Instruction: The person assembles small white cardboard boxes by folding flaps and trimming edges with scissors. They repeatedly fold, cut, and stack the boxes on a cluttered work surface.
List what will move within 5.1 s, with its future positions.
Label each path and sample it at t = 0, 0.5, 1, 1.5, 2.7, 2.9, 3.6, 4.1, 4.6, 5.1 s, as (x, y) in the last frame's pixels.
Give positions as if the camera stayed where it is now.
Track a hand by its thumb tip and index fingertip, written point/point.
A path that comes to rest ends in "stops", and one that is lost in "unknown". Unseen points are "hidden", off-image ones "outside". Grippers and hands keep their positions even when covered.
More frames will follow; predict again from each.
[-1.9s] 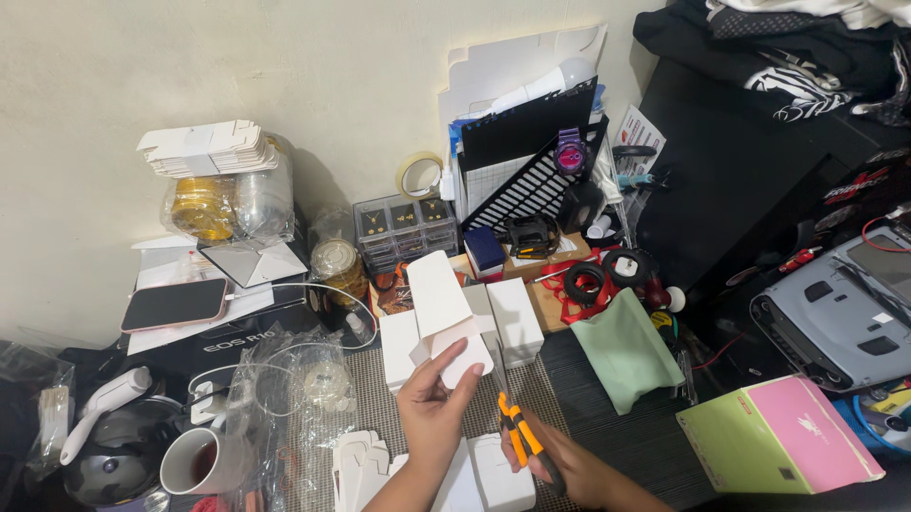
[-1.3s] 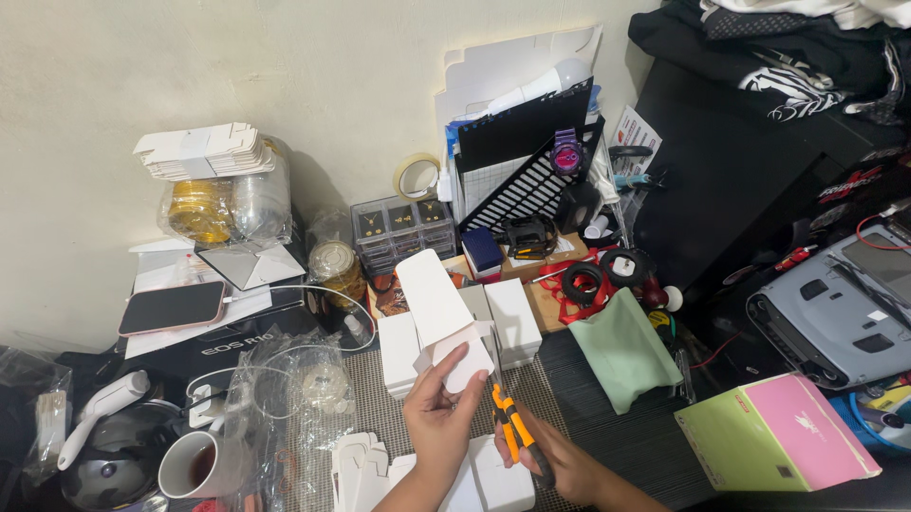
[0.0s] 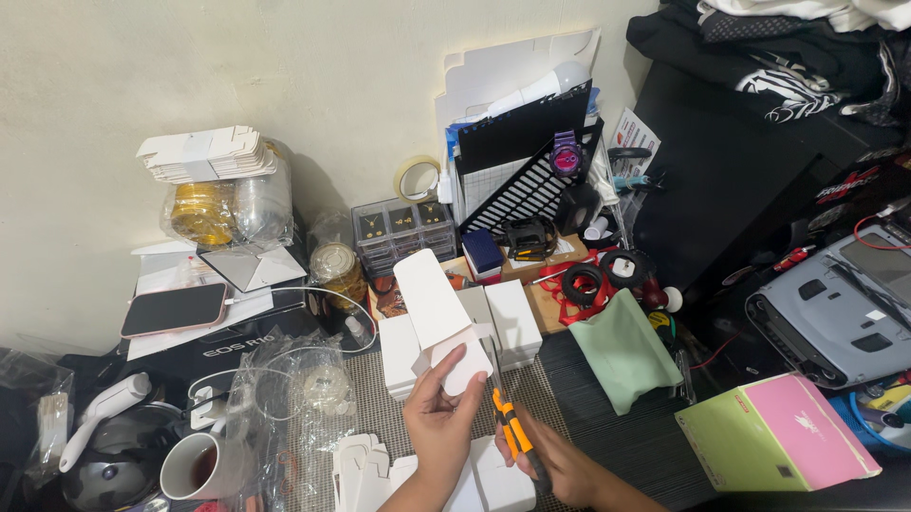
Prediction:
small white cardboard box: (437, 316) (437, 316) (435, 316) (435, 312) (438, 311) (438, 311) (448, 318) (529, 399) (534, 424) (530, 348)
orange and black scissors: (510, 418) (507, 426) (502, 429) (500, 428) (499, 429) (499, 425) (556, 419) (561, 450) stops
left hand: (480, 379)/(462, 348) (482, 381)/(463, 349) (481, 380)/(463, 349) (481, 381)/(465, 348) (481, 380)/(467, 348) (480, 378)/(465, 346) (463, 391)/(470, 372) (467, 409)/(459, 412) (469, 417)/(466, 410) (487, 397)/(450, 332)
right hand: (515, 451)/(495, 421) (526, 446)/(489, 425) (517, 449)/(491, 433) (514, 449)/(495, 434) (521, 437)/(502, 436) (517, 434)/(503, 435) (573, 444)/(578, 413) (571, 431)/(559, 395) (590, 398)/(537, 391) (548, 379)/(550, 336)

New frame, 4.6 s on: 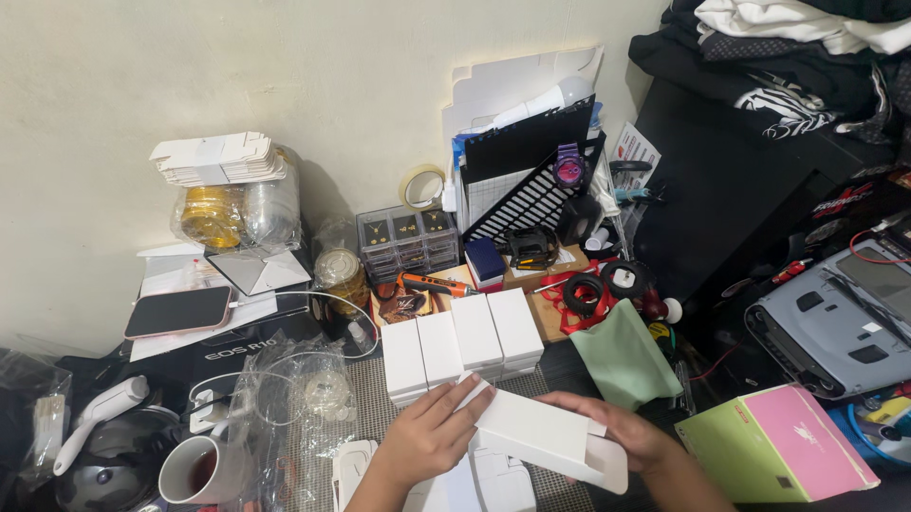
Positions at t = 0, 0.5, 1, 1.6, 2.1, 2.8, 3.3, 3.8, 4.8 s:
small white cardboard box: (535, 431) (532, 356) (482, 384) (487, 408) (481, 400) (536, 369) (518, 404) (541, 357) (452, 318)
orange and black scissors: (572, 447) (572, 447) (572, 447) (572, 447) (572, 447) (572, 447) (572, 447) (572, 447) (562, 430)
left hand: (471, 422)/(468, 415) (490, 403)/(453, 337) (490, 392)/(456, 350) (498, 414)/(495, 384) (493, 401)/(480, 373) (511, 428)/(502, 399) (503, 468)/(483, 431) (510, 420)/(485, 419) (484, 399)/(476, 368)
right hand: (591, 406)/(538, 398) (549, 386)/(552, 344) (510, 418)/(509, 368) (534, 451)/(529, 445) (523, 450)/(529, 389) (550, 383)/(543, 357) (533, 414)/(515, 382) (552, 370)/(548, 343) (572, 442)/(568, 416)

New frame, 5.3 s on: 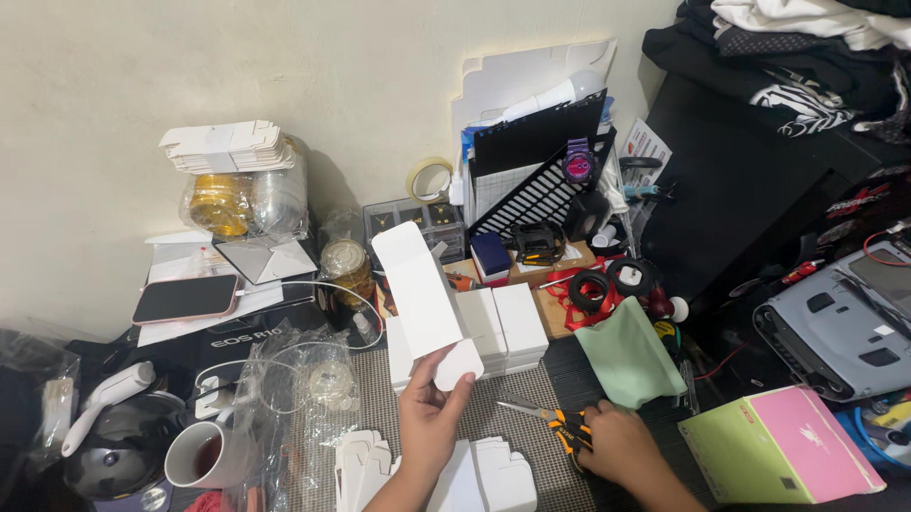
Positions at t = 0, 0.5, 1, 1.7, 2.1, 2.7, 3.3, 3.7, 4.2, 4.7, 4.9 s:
orange and black scissors: (564, 425) (553, 422) (517, 404) (521, 406) (523, 406) (520, 410) (518, 413) stops
left hand: (471, 379)/(456, 347) (470, 370)/(453, 338) (487, 373)/(471, 343) stops
right hand: (587, 453)/(595, 428) (576, 443)/(553, 419) (521, 437)/(496, 420) (527, 449)/(515, 399) (522, 433)/(500, 418) (515, 439)/(502, 430) (518, 440)/(507, 436) (519, 433)/(505, 430) (521, 446)/(500, 426) (521, 439)/(502, 406) (519, 439)/(504, 403)

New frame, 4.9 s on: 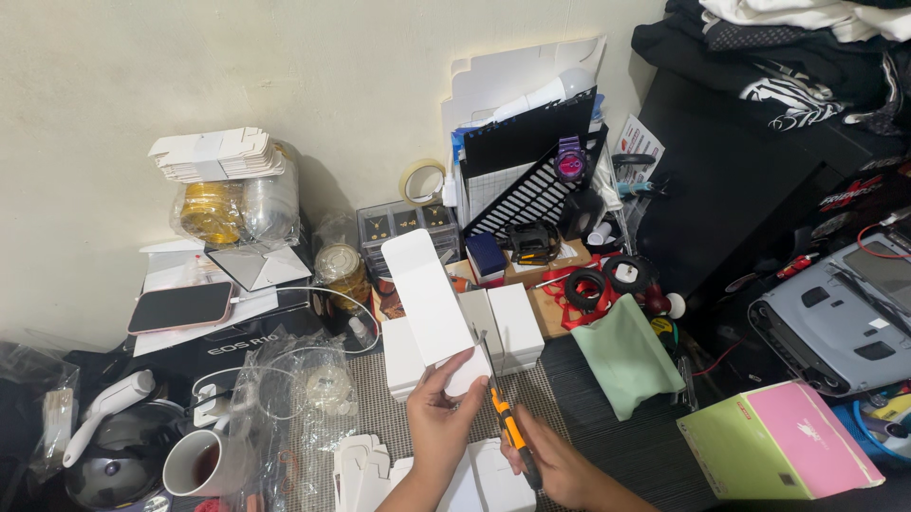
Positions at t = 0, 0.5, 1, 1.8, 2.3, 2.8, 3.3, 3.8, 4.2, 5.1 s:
small white cardboard box: (433, 311) (420, 311) (455, 323) (538, 383) (543, 387) (503, 418) (506, 423) (497, 419) (514, 420) (507, 399)
orange and black scissors: (505, 418) (511, 421) (566, 427) (569, 447) stops
left hand: (484, 381)/(471, 349) (476, 380)/(463, 351) (481, 392)/(475, 377) (496, 436)/(500, 426) (488, 443)/(498, 420) (495, 444)/(500, 426) (521, 452)/(511, 388) (514, 443)/(503, 379) (518, 428)/(482, 362) (499, 408)/(501, 395)
right hand: (517, 439)/(501, 403) (525, 439)/(510, 407) (581, 451)/(587, 422) (569, 385)/(581, 336) (601, 398)/(610, 331) (525, 446)/(524, 418) (531, 405)/(526, 384) (523, 424)/(508, 401) (533, 391)/(542, 365) (522, 404)/(523, 391)

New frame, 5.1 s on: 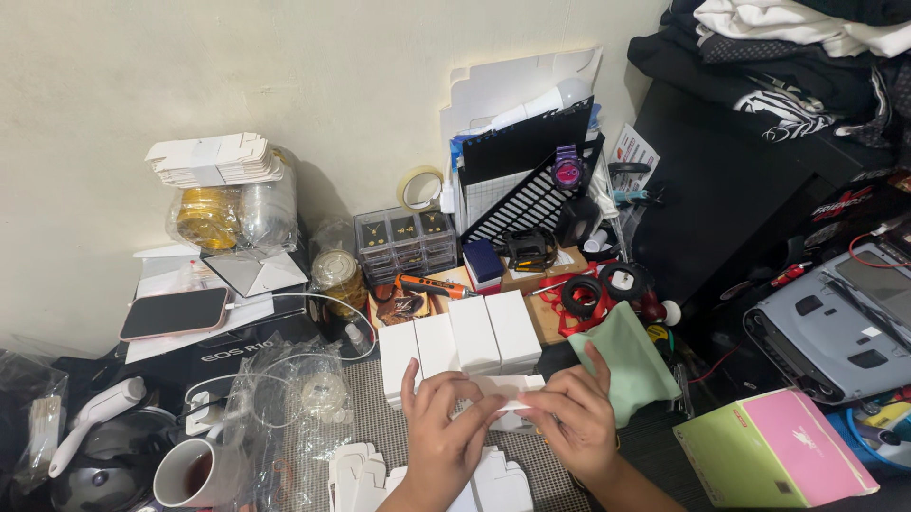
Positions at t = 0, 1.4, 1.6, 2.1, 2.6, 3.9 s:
small white cardboard box: (505, 404) (495, 433) (498, 436) (494, 437) (494, 432) (502, 436)
left hand: (497, 413)/(499, 400) (513, 468)/(505, 399) (504, 469)/(504, 404) (512, 461)/(501, 395) (529, 475)/(503, 397) (536, 480)/(514, 396)
right hand: (520, 409)/(521, 396) (533, 480)/(527, 385) (537, 465)/(538, 409) (526, 440)/(520, 416) (537, 444)/(529, 408) (558, 481)/(536, 418)

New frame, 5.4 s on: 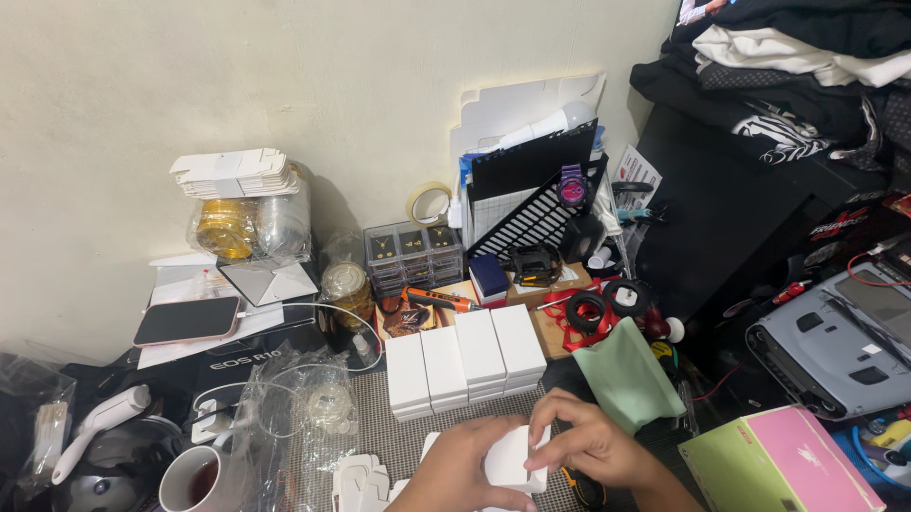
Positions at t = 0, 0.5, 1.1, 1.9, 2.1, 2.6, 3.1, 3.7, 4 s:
small white cardboard box: (504, 458) (497, 425) (499, 423) (503, 439) (502, 431) stops
left hand: outside/(528, 428) (522, 459)/(507, 387) (518, 453)/(505, 383) (515, 479)/(522, 402) (512, 462)/(522, 393) (512, 460)/(522, 390) (515, 459)/(514, 384) stops
right hand: (547, 473)/(531, 469) (533, 431)/(527, 402) (532, 430)/(531, 376) (527, 444)/(527, 400) (530, 424)/(529, 391) (528, 399)/(527, 391) (522, 433)/(516, 384) (516, 452)/(513, 384) (519, 463)/(514, 384)

